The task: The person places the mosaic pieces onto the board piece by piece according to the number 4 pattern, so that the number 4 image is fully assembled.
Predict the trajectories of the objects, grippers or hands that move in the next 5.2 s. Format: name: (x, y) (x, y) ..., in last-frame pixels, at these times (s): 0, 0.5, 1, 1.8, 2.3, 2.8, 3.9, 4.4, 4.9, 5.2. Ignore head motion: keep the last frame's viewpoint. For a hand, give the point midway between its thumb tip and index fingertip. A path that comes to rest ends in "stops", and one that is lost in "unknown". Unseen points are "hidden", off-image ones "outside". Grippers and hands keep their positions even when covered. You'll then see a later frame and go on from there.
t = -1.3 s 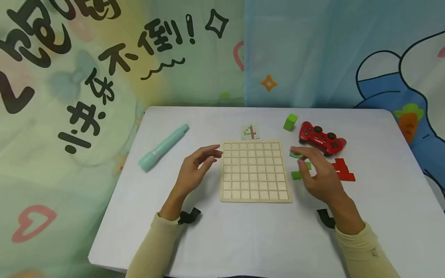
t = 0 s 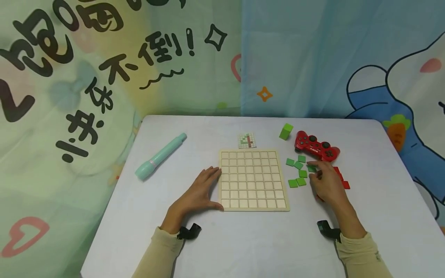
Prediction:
teal green square mosaic tile: (311, 168) (312, 171) (310, 171) (266, 154) (256, 155) stops
right hand: (312, 168) (312, 170) (310, 169) (269, 153) (260, 154) (285, 150) (303, 166) (301, 167) stops

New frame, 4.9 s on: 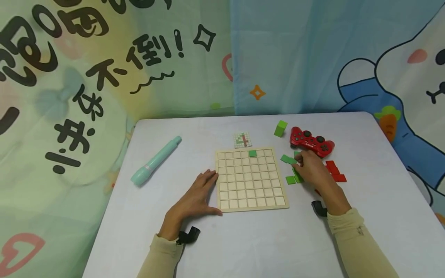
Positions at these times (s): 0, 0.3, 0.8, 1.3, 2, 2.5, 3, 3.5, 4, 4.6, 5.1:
teal green square mosaic tile: (291, 161) (291, 160) (263, 159) (245, 161) stops
right hand: (297, 162) (295, 160) (268, 159) (250, 161) (258, 152) (295, 153) (291, 160) (288, 157) (286, 161) (294, 163) (303, 170)

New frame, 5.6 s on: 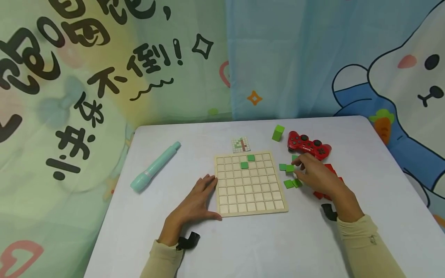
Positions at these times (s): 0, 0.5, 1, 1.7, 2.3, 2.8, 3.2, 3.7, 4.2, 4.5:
lime green square mosaic tile: (290, 168) (244, 171) (238, 173) stops
lime green square mosaic tile: (298, 183) (298, 183) (298, 183) (298, 183) (298, 183) (297, 183) (292, 176) (246, 177) (230, 180) (229, 181)
right hand: (295, 169) (251, 169) (245, 171) (267, 166) (297, 180) (301, 183) (295, 176) (251, 176) (236, 181) (236, 181)

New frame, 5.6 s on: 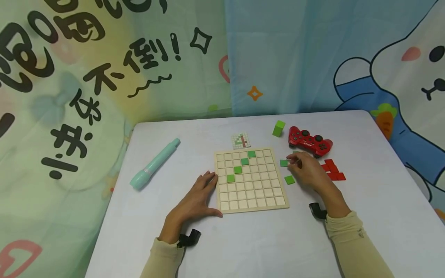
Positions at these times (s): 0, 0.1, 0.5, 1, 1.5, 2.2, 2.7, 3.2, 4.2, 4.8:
teal green square mosaic tile: (284, 163) (284, 163) (284, 163) (284, 163) (284, 163) (284, 163) (284, 166) (261, 170) (230, 188) (230, 187)
right hand: (291, 162) (291, 162) (290, 165) (290, 165) (292, 172) (290, 165) (290, 166) (267, 170) (237, 188) (286, 171)

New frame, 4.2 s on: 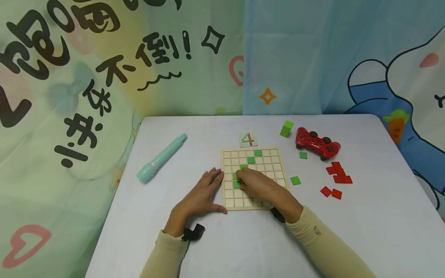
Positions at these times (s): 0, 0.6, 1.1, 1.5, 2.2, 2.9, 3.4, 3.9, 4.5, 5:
lime green square mosaic tile: (296, 181) (296, 181) (296, 181) (295, 180) (295, 178) (257, 179) (246, 183) stops
right hand: (244, 184) (293, 170) (300, 176) (300, 178) (299, 178) (263, 180) (251, 184) (251, 184) (289, 156) (307, 154)

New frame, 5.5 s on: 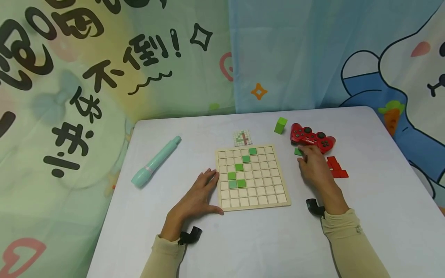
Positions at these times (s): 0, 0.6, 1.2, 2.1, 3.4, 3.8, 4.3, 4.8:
teal green square mosaic tile: (298, 152) (295, 155) (293, 154) (250, 182) stops
right hand: (302, 153) (302, 156) (296, 155) (255, 183) (350, 166) (346, 173) stops

